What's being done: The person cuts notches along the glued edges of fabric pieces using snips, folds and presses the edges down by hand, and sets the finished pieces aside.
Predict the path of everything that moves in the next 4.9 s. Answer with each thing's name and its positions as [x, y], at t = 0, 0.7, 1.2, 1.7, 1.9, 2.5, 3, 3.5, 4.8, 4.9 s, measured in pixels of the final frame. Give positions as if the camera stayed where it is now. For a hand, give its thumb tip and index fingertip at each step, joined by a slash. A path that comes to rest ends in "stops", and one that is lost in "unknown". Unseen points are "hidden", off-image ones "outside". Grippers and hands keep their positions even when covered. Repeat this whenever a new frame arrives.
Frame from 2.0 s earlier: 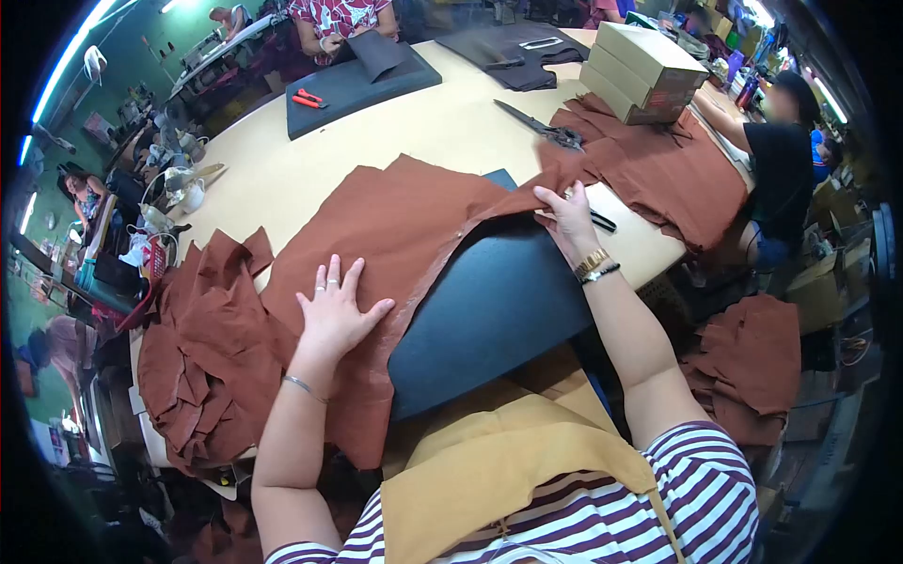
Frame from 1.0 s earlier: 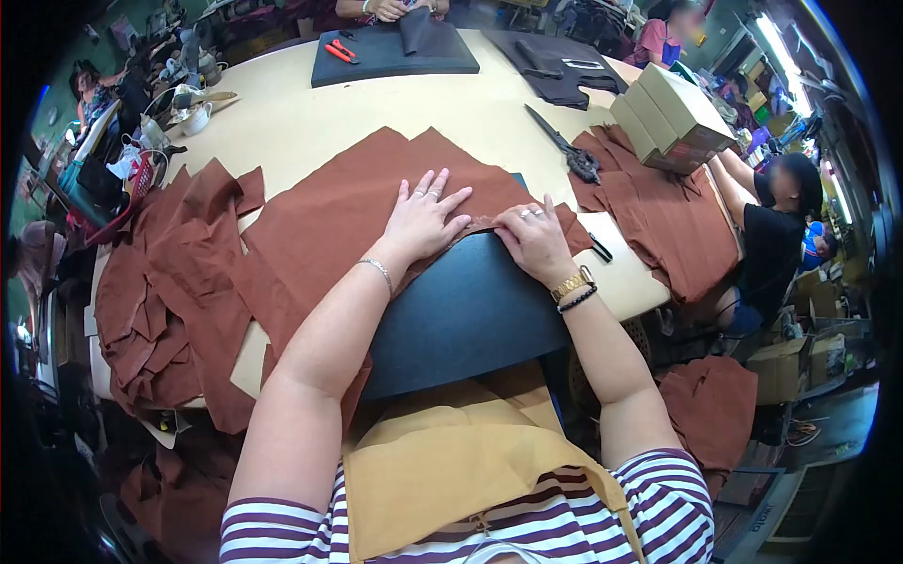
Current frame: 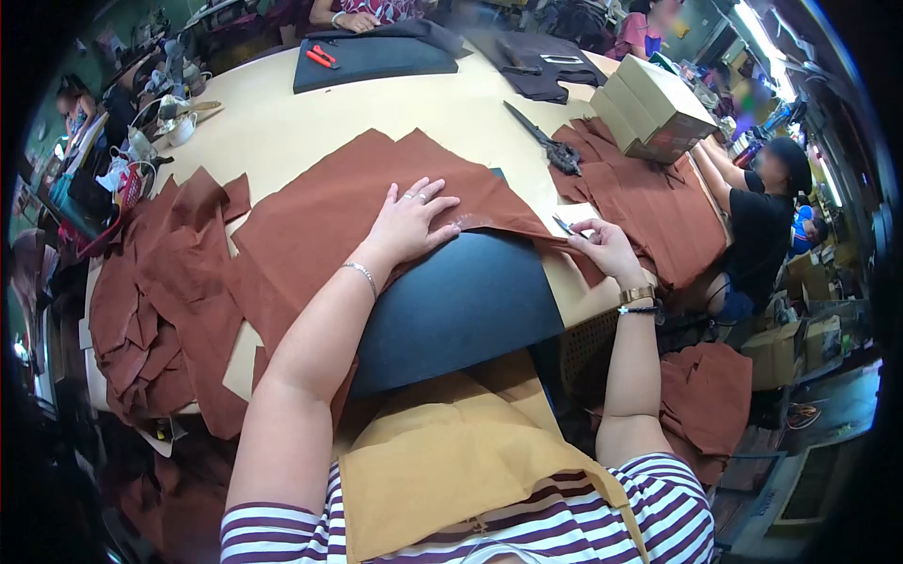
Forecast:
rust-brown fabric piece: [346, 202] [378, 182] [379, 186] [391, 198] [418, 180] [382, 181] [402, 172] [400, 179] [389, 187] [392, 185]
small black thread snips: [567, 228] [567, 228] [567, 228] [567, 228] [567, 228] [567, 228] [567, 228] [571, 206] [401, 288] [401, 283]
left hand: [456, 232]/[452, 201] [445, 221]/[449, 206] [445, 223]/[450, 199] [341, 309]/[328, 261] [371, 273]/[359, 226] [343, 250]/[306, 215] [382, 341]/[360, 308] [338, 277]/[300, 253] [340, 277]/[337, 248] [340, 276]/[338, 246]
right hand: [570, 242]/[572, 235] [451, 222]/[459, 223] [469, 226]/[476, 228] [546, 230]/[553, 213] [396, 292]/[399, 246] [430, 248]/[432, 215] [590, 232]/[588, 222] [580, 208]/[579, 204] [397, 270]/[382, 291] [396, 265]/[381, 288]

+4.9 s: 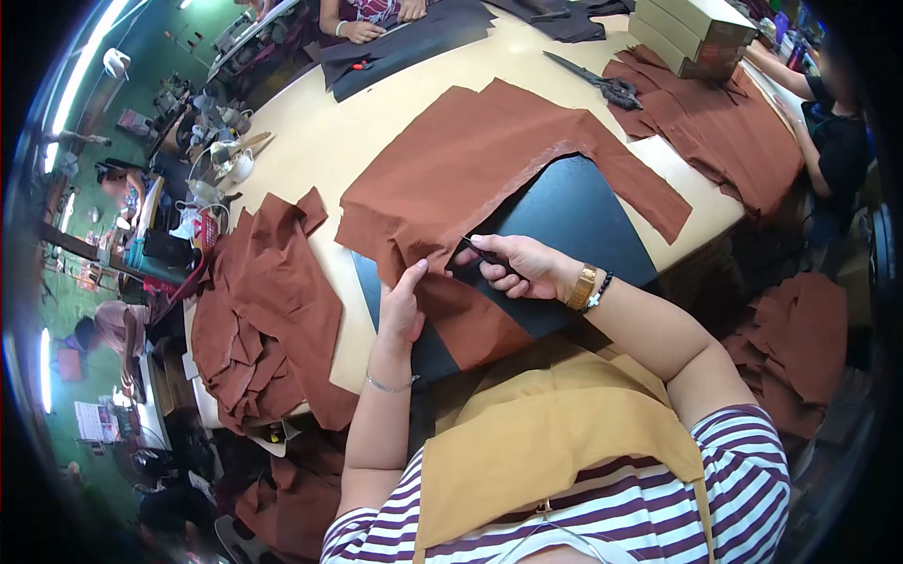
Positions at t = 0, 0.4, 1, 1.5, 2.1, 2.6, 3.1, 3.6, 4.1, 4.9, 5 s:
rust-brown fabric piece: [451, 162] [452, 160] [449, 161] [450, 145] [400, 192] [412, 173] [406, 177] [404, 176] [403, 178] [436, 180] [433, 181]
small black thread snips: [484, 254] [487, 252] [490, 255] [546, 215] [541, 214] [519, 198] [514, 194] [513, 199] [510, 199] [617, 165] [657, 148]
left hand: [422, 260]/[415, 232] [420, 261]/[415, 234] [422, 276]/[402, 248] [497, 204]/[482, 167] [480, 206]/[472, 202] [471, 200]/[465, 202] [469, 202]/[463, 203] [467, 201]/[461, 201] [466, 201]/[461, 202] [446, 261]/[446, 208] [440, 273]/[444, 213]
right hand: [474, 237]/[464, 263] [480, 239]/[471, 264] [484, 246]/[480, 270] [537, 200]/[523, 215] [533, 191]/[518, 213] [510, 178]/[496, 198] [509, 177]/[497, 197] [506, 180]/[496, 201] [506, 182]/[493, 205] [604, 161]/[601, 170] [644, 149]/[648, 149]

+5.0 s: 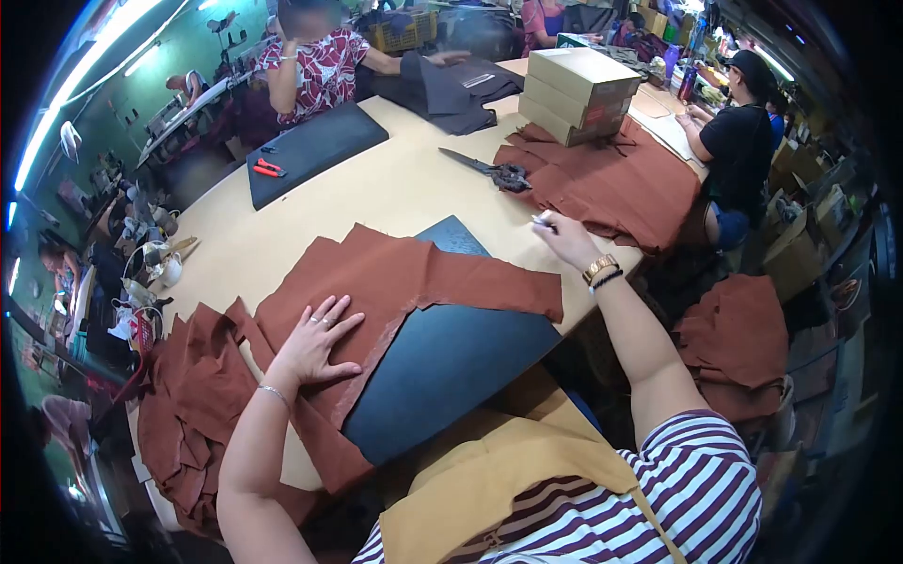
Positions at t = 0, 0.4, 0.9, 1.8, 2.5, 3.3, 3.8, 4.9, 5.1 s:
rust-brown fabric piece: [346, 289] [339, 311] [366, 371] [357, 369] [371, 380] [389, 376] [392, 376] [373, 380] [375, 377]
small black thread snips: [545, 224] [582, 229] stops
left hand: [362, 372]/[358, 317] [367, 276]/[323, 251] [401, 394]/[355, 334] [423, 340]/[400, 320] [428, 339]/[415, 318] [411, 323]/[418, 314] [397, 322]/[412, 318] [372, 318]/[381, 312] [372, 316]/[380, 311]
right hand: [534, 227]/[539, 225] [440, 322]/[448, 288] [461, 303]/[465, 281] [477, 244]/[480, 237] [477, 297]/[466, 290] [445, 297]/[439, 296] [456, 306]/[440, 304] [435, 327]/[411, 312] [425, 323]/[400, 310]

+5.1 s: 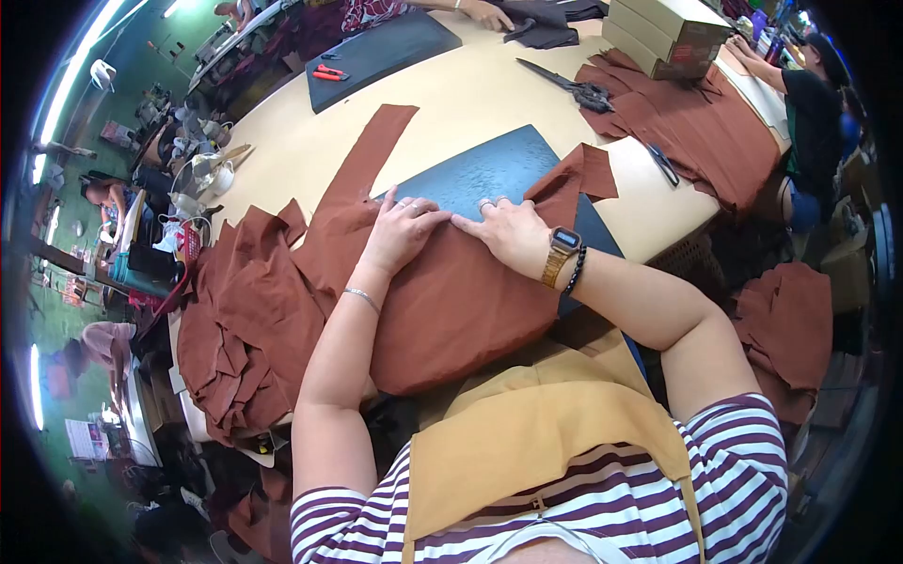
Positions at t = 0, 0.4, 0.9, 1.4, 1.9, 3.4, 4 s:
rust-brown fabric piece: [430, 286] [429, 284] [515, 268] [510, 278] [510, 281] [500, 302] [515, 282]
left hand: [434, 221]/[444, 216] [406, 244]/[392, 230] [496, 330]/[476, 276] [448, 260]/[447, 250] [437, 276]/[442, 262] [410, 303]/[406, 288] [427, 287]/[415, 289]
right hand: [491, 233]/[466, 217] [545, 245]/[552, 233] [501, 198]/[488, 181] [503, 209]/[484, 198] [498, 224]/[473, 210] [467, 277]/[442, 266] [448, 293]/[447, 286]

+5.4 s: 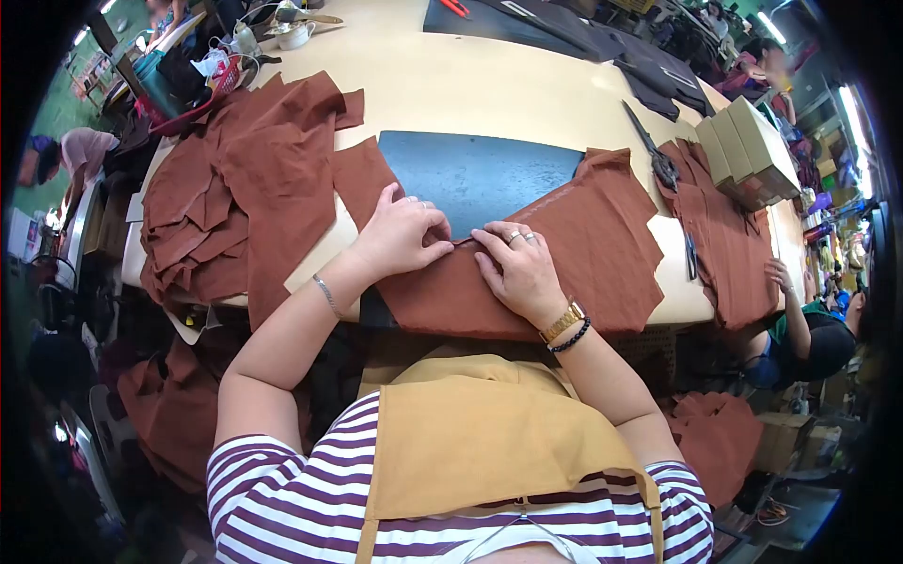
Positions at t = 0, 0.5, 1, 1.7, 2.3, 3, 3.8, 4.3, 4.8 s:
rust-brown fabric piece: [536, 268] [537, 272] [536, 272] [521, 279] [514, 289] [376, 305] [124, 428] [189, 419] [189, 419]
rust-brown fabric piece: [282, 162] [282, 162] [282, 162] [282, 162] [282, 162] [282, 162] [282, 162] [282, 162] [442, 188]
left hand: [446, 247]/[439, 238] [437, 247]/[439, 242] [422, 242]/[431, 241] [398, 227]/[407, 232] [402, 227]/[403, 214] [212, 247]/[237, 232] [103, 366]/[105, 375] [268, 263]/[237, 234] [531, 186]/[539, 183]
right hand: [483, 256]/[481, 234] [486, 263]/[464, 237] [484, 267]/[457, 240] [474, 263]/[445, 237] [481, 258]/[458, 239] [514, 244]/[515, 211] [548, 231]/[549, 218] [547, 233]/[549, 218] [508, 272]/[524, 222]

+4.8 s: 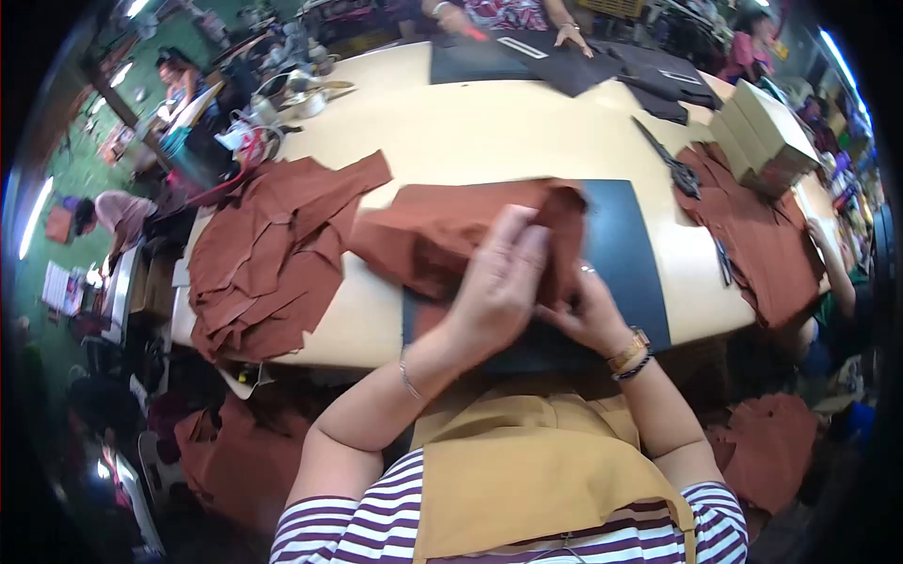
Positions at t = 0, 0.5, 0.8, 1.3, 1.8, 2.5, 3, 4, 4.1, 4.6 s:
rust-brown fabric piece: [466, 240] [518, 170] [493, 205] [529, 174] [529, 186] [553, 203] [572, 190] [541, 199] stops
left hand: [536, 233]/[544, 228] [400, 217]/[428, 211] [426, 273]/[404, 241] [515, 206]/[511, 176] [510, 223]/[487, 183] [537, 259]/[524, 211] [524, 239]/[518, 203] [528, 249]/[513, 196] unknown
right hand: [537, 313]/[547, 262] [625, 215]/[627, 190] [614, 247]/[619, 228] [670, 263]/[672, 262] [708, 292]/[711, 292] [565, 288]/[568, 258] [560, 252]/[560, 247] [554, 260]/[550, 256] [557, 259]/[551, 256] [627, 232]/[625, 225]

